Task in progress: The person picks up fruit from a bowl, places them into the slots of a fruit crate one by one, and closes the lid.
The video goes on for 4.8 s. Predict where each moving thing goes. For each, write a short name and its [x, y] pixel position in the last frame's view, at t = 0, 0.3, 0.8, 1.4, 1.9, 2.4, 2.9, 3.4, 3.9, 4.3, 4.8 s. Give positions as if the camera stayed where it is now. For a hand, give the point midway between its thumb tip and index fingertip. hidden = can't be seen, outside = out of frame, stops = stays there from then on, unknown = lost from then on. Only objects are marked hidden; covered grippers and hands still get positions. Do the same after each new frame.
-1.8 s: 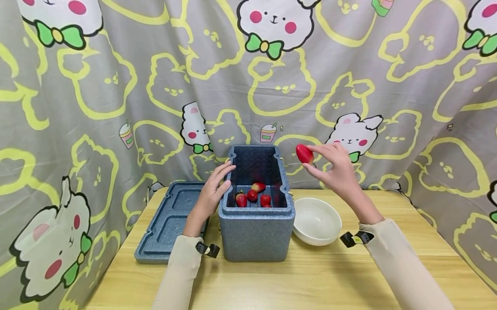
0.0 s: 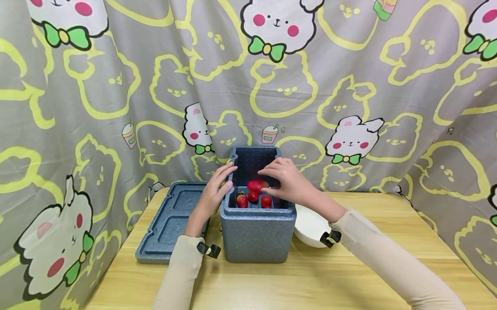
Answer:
red strawberry: [256, 186] [256, 205] hidden hidden hidden hidden hidden hidden hidden hidden hidden
blue-gray foam crate lid: [176, 220] [176, 220] [176, 220] [176, 220] [176, 220] [176, 220] [176, 220] [176, 220] [180, 219] [180, 219] [179, 208]
right hand: [260, 184] [260, 183] [260, 182] [262, 176] [240, 166] [190, 173] [178, 192] [195, 214] [199, 224] [199, 225] [199, 216]

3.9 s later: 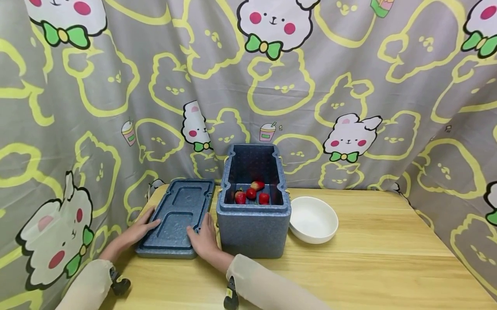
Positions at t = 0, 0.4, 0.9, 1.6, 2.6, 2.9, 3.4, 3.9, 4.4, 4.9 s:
blue-gray foam crate lid: [178, 215] [177, 215] [176, 204] [168, 165] [236, 136] [246, 129] [249, 114] [256, 110] [255, 154] [256, 159]
left hand: [155, 214] [156, 215] [149, 202] [136, 172] [201, 142] [209, 137] [211, 133] [214, 131] [217, 136] [225, 149]
right hand: [197, 220] [197, 222] [196, 212] [193, 177] [268, 148] [278, 148] [287, 139] [294, 136] [293, 137] [284, 148]

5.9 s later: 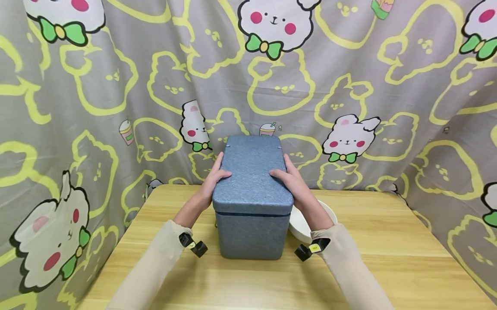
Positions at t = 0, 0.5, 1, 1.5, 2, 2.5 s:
left hand: [225, 161] [225, 162] [226, 165] [227, 169] stops
right hand: [281, 161] [278, 161] [279, 167] [281, 174] stops

